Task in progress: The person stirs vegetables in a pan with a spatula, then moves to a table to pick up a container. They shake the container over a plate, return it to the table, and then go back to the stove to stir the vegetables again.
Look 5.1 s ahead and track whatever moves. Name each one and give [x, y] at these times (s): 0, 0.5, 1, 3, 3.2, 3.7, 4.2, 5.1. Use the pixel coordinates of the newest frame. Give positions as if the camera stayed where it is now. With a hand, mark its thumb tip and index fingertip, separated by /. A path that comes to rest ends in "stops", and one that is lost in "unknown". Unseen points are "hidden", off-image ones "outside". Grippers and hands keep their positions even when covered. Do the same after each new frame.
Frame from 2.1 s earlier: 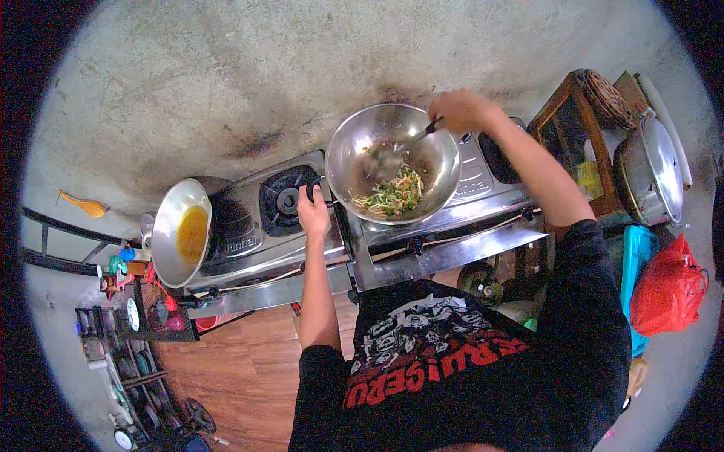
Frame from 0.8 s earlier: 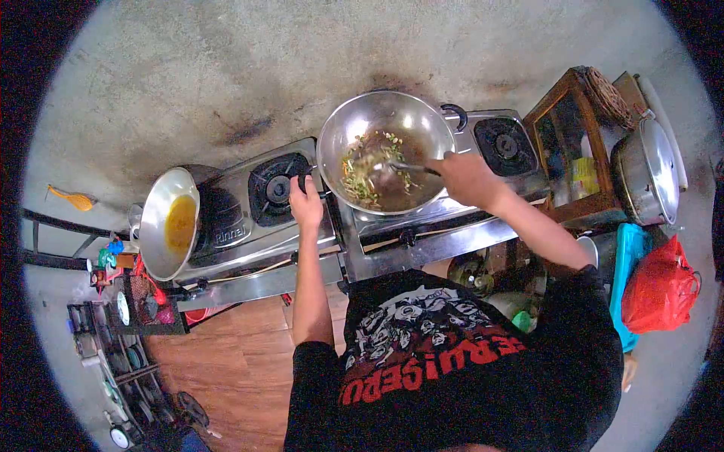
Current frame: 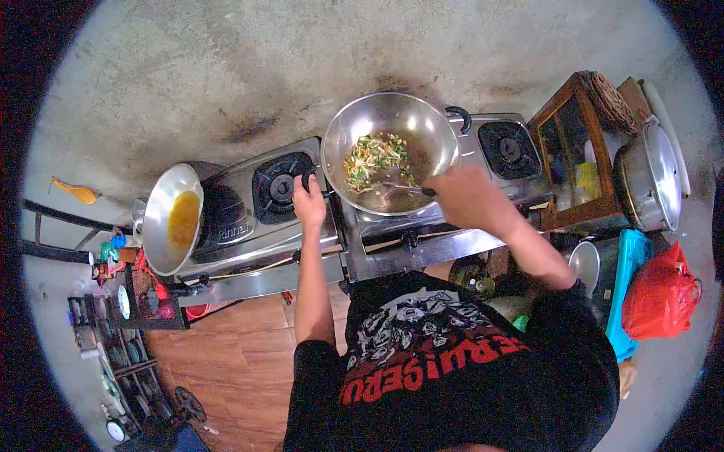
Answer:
metal spatula with black handle: [407, 189] [401, 164] [420, 153] [405, 174] stops
sauce bottle with red cap: hidden hidden hidden [170, 293] [170, 293] [169, 288] [125, 293] [130, 227]
left hand: [313, 174]/[300, 175] [312, 175]/[299, 173] [312, 174]/[303, 174] [225, 360]/[232, 360] [191, 378]/[191, 373] [167, 363]/[170, 359] [136, 342]/[139, 340] [118, 293]/[121, 292]
right hand: [447, 197]/[441, 192] [437, 176]/[429, 166] [455, 157]/[444, 148] [237, 317]/[234, 311] [194, 355]/[197, 353] [165, 296]/[164, 283] [122, 296]/[123, 287] [131, 231]/[131, 220]

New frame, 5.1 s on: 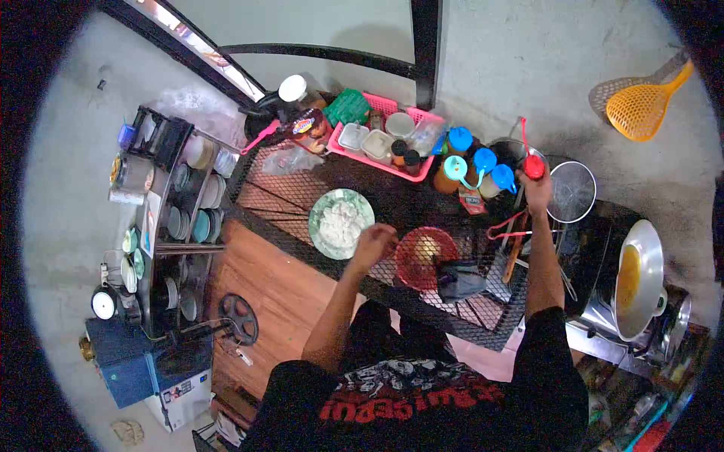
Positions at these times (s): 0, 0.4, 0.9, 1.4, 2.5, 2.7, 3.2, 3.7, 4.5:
clear jar of fried shallots: [305, 102] [306, 98] [306, 93] [358, 168] [517, 437] [536, 429] [566, 436] [600, 438] [624, 395]
white jar lid: [292, 88] [292, 88] [291, 77] [320, 139] outside [554, 446] [582, 446] [607, 408] [634, 376]
left hand: [390, 229]/[394, 230] [289, 89]/[278, 88] [297, 82]/[274, 70] [276, 183]/[291, 108] outside outside outside/[594, 451] [619, 418]/[615, 418] [642, 388]/[643, 386]
right hand: [519, 171]/[533, 158] [524, 189]/[536, 169] [493, 301]/[510, 291] [285, 227]/[343, 145] [506, 451]/[537, 448] [522, 446]/[549, 442] [565, 451]/[582, 448] outside [638, 432]/[643, 424]

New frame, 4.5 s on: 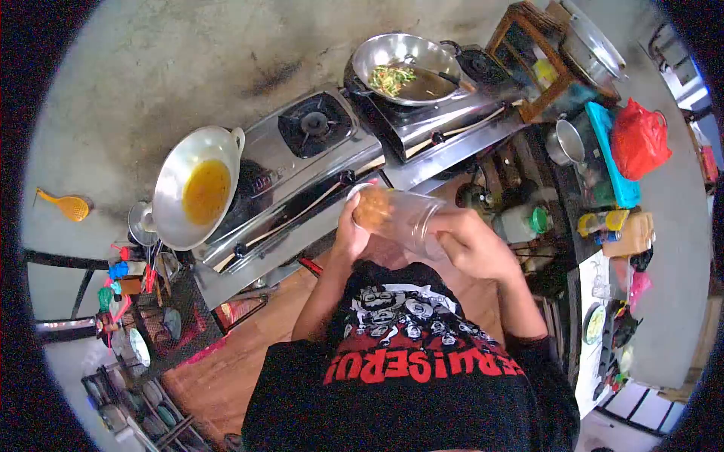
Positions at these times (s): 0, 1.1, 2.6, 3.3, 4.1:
clear jar of fried shallots: [398, 218] [416, 155] [390, 143] [386, 147] [426, 146]
white jar lid: [358, 194] [371, 158] hidden hidden hidden
left hand: [354, 194]/[376, 182] [376, 154]/[376, 144] [360, 160]/[373, 147] [354, 167]/[369, 152] [385, 148]/[392, 140]
right hand: [444, 236]/[428, 217] [443, 152]/[429, 152] [390, 42]/[388, 40] [395, 39]/[393, 38] [427, 146]/[411, 147]

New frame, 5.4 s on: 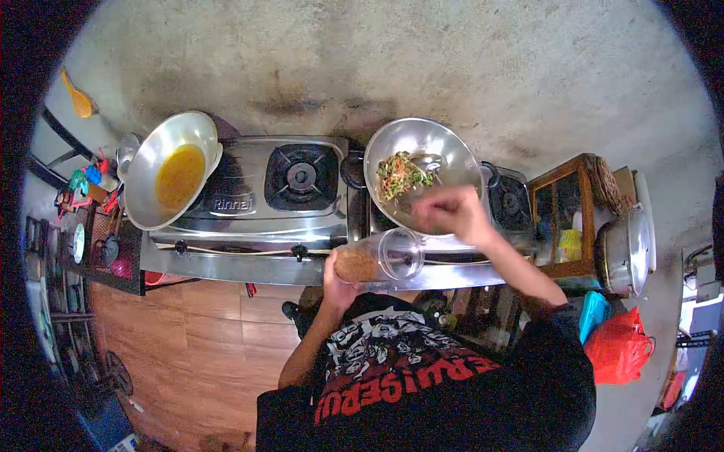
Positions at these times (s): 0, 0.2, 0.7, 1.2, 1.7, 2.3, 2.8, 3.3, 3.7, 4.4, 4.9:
clear jar of fried shallots: [378, 259] [364, 265] [307, 290] [179, 337] [107, 340] [62, 308] [49, 298] [39, 253] [37, 225] [45, 184] [49, 180]
white jar lid: hidden hidden hidden hidden [79, 361] [50, 312] hidden hidden hidden hidden [43, 175]
left hand: [334, 251]/[357, 249] [320, 259]/[343, 256] [260, 295]/[284, 284] [150, 347]/[167, 331] [79, 357]/[76, 348] [52, 307]/[49, 306] unknown
right hand: [422, 215]/[417, 209] [423, 162]/[423, 160] [431, 143]/[428, 130] [171, 379]/[152, 322] [110, 358]/[93, 327] [64, 319]/[54, 297] [49, 304]/[48, 286] unknown

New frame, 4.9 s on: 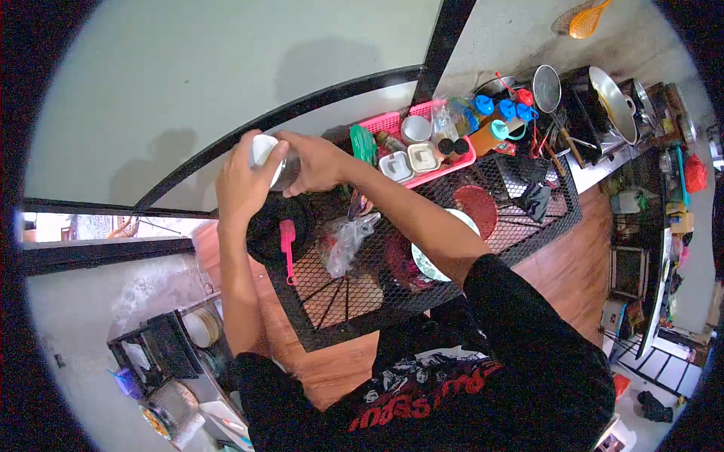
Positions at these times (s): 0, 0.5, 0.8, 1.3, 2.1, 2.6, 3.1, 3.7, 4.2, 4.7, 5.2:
clear jar of fried shallots: [286, 167] [291, 161] [292, 159] [324, 161] [333, 166] [332, 167] [332, 167] hidden hidden hidden hidden
white jar lid: [267, 156] [273, 149] [277, 148] [311, 147] [322, 157] [318, 154] [318, 154] [318, 154] hidden hidden hidden
left hand: [283, 156]/[264, 129] [286, 160]/[264, 135] [292, 163]/[275, 134] [321, 161]/[297, 129] [335, 165]/[298, 136] [272, 180]/[260, 178] [604, 281]/[606, 260] [652, 246]/[651, 241] [661, 177]/[658, 178] [651, 136]/[650, 142] [638, 102]/[636, 103]
right hand: [292, 198]/[274, 141] [298, 190]/[275, 137] [301, 179]/[286, 132] [401, 140]/[403, 125] [490, 265]/[486, 262] [508, 266]/[509, 256] [620, 289]/[612, 276] [644, 251]/[639, 243] [671, 198]/[664, 192] [665, 133]/[666, 134] [659, 127]/[660, 122]

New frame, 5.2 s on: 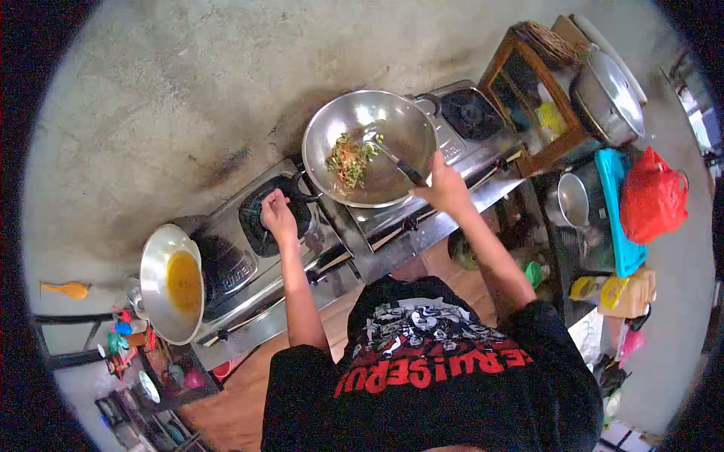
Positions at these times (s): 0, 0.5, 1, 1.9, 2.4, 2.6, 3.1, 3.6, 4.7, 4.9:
metal spatula with black handle: [397, 162] [390, 127] [411, 111] [386, 139] [379, 144] [394, 127] [404, 164] [417, 111] [398, 103] [418, 143]
chopped vegetables: [351, 159] [351, 159] [374, 165] [357, 174] [363, 178] [363, 180] [358, 168] [364, 167] [373, 170] [373, 171]
left hand: [276, 192]/[280, 194] [289, 182]/[298, 192] [290, 183]/[299, 193] [291, 184]/[299, 192] [292, 183]/[301, 194] [292, 183]/[300, 193] stops
right hand: [414, 191]/[432, 163] [414, 143]/[413, 126] [442, 109]/[446, 106] [423, 132]/[412, 122] [418, 128]/[404, 123] [419, 119]/[410, 117] [436, 156]/[427, 155] [441, 102]/[438, 95] [426, 88]/[422, 81] [439, 121]/[445, 114]

